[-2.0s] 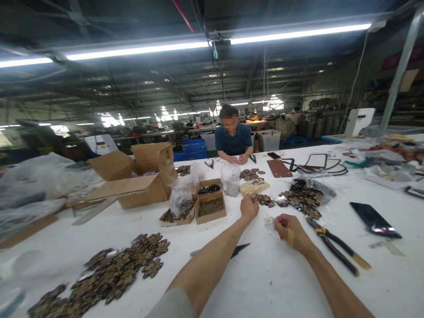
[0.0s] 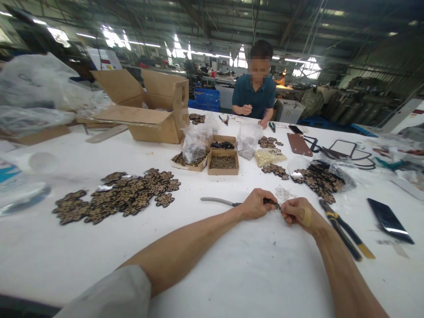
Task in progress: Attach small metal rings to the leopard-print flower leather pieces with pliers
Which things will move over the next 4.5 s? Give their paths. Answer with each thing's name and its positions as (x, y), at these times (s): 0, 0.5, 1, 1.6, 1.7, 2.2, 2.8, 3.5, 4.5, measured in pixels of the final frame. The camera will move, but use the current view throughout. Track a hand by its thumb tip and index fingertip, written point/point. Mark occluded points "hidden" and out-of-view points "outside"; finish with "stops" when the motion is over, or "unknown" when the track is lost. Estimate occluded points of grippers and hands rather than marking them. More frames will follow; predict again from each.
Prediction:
small metal ring: (279, 207) (279, 204) (277, 201) (273, 199) (277, 198) (276, 201) (274, 197) (277, 197) (291, 200)
left hand: (276, 208)/(279, 206) (277, 207)/(279, 205) (273, 201)/(276, 201) (270, 199)/(272, 200) (270, 199)/(272, 199) (272, 203)/(274, 203) (270, 198)/(273, 198) (270, 197)/(272, 198) (279, 205)/(284, 205)
right hand: (281, 210)/(285, 216) (281, 204)/(284, 210) (277, 197)/(279, 206) (276, 196)/(277, 204) (279, 195)/(280, 203) (277, 201)/(279, 208) (276, 196)/(276, 204) (281, 193)/(283, 199) (290, 200)/(292, 205)

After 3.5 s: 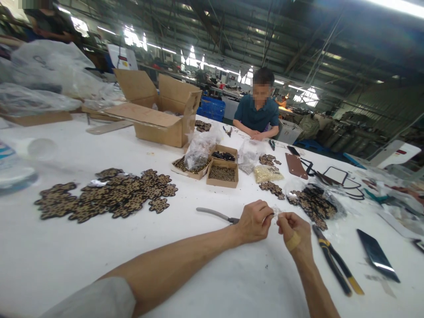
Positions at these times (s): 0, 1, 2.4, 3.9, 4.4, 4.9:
yellow and black pliers: (332, 256) hidden (331, 253) (288, 210) stops
small metal ring: (278, 217) (292, 222) hidden (274, 210) (276, 215) (277, 216)
left hand: (271, 217)/(273, 218) (281, 226)/(286, 226) (276, 212)/(278, 213) (273, 214)/(274, 215) (274, 219)/(275, 219) (271, 219)/(272, 220)
right hand: (282, 214)/(283, 220) (293, 223)/(292, 228) (320, 251)/(333, 248) (279, 211)/(280, 210) (281, 215)/(282, 213) (279, 215)/(281, 213)

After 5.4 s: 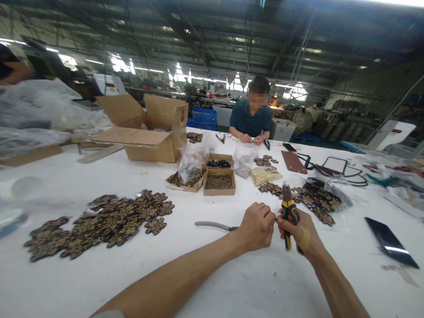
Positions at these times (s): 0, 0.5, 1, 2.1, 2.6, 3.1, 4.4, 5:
yellow and black pliers: (290, 214) (288, 214) (291, 217) (290, 216) (279, 212) (280, 212) (286, 214) (289, 215)
leopard-print flower leather piece: (274, 218) (273, 218) (275, 221) (260, 203) (254, 192) (257, 196) (257, 200) (261, 202)
small metal ring: (276, 218) (276, 219) (280, 220) (266, 204) (263, 192) (268, 196) (271, 200) (274, 203)
left hand: (271, 224)/(271, 224) (271, 225)/(271, 225) (276, 224)/(277, 224) (264, 205)/(264, 207) (258, 195)/(260, 195) (260, 199)/(264, 199) (264, 204)/(268, 205) (265, 207)/(268, 210)
right hand: (277, 218)/(281, 216) (276, 219)/(280, 214) (280, 221)/(282, 216) (281, 213)/(279, 214) (272, 218)/(273, 205) (279, 216)/(280, 196) (290, 220)/(285, 198) (293, 220)/(286, 204)

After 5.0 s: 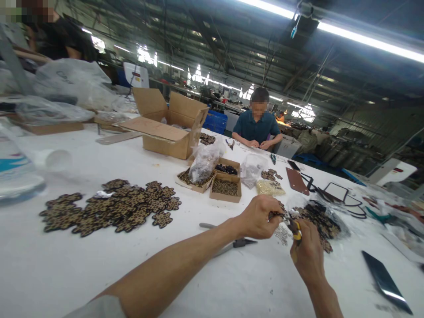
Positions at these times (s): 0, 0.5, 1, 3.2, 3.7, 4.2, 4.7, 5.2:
yellow and black pliers: (296, 232) (298, 232) (299, 234) hidden (325, 250) (332, 266) (338, 267) (341, 282)
leopard-print flower leather piece: (276, 214) (278, 217) (280, 218) (154, 206) hidden hidden hidden hidden
leopard-print flower leather piece: hidden hidden hidden hidden hidden hidden (279, 196) (279, 237)
left hand: (278, 220)/(282, 223) (280, 221)/(283, 225) (281, 224)/(284, 227) (149, 211)/(155, 206) (210, 207)/(212, 202) (276, 211)/(275, 206) (277, 197)/(275, 197) (281, 235)/(274, 234)

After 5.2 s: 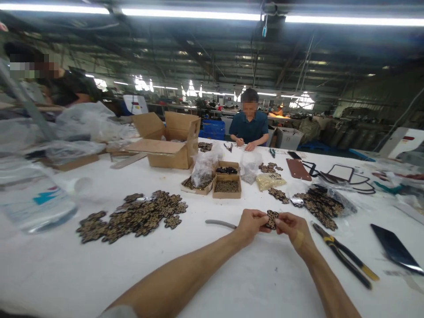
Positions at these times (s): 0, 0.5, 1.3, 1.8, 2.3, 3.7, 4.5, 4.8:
gray needle-nose pliers: (230, 226) (230, 226) (230, 226) (230, 226) (230, 226) (233, 234) (254, 234) (255, 233)
leopard-print flower leather piece: (272, 220) (242, 209) (231, 213) stops
small metal ring: hidden hidden (277, 218) (265, 227) hidden hidden (252, 194) (251, 192)
left hand: (272, 218)/(269, 219) (247, 208)/(247, 206) (258, 211)/(260, 208) (264, 228)/(266, 225) (258, 234)/(255, 221) (249, 206)/(247, 199) (252, 194)/(250, 194) (254, 191)/(251, 193)
right hand: (276, 220)/(275, 219) (294, 226)/(296, 228) (278, 217)/(279, 220) (265, 224)/(271, 224) (267, 225)/(272, 224) (253, 234)/(252, 227) (248, 239)/(243, 225) (253, 243)/(245, 224)

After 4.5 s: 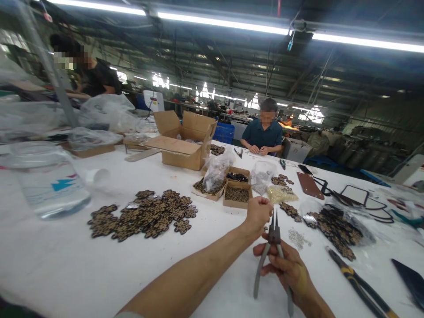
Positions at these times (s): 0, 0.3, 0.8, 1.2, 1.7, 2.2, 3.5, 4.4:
gray needle-nose pliers: (274, 251) (276, 249) (278, 250) (280, 251) (281, 249) (281, 249) (283, 252) (283, 255)
left hand: (274, 206)/(272, 207) (276, 204)/(272, 205) (278, 210)/(277, 210) stops
right hand: (272, 257)/(264, 239) (279, 263)/(266, 238) (282, 268)/(267, 242) (283, 269)/(268, 242) (284, 269)/(269, 244) (284, 269)/(269, 243) (287, 271)/(271, 244) (287, 278)/(270, 250)

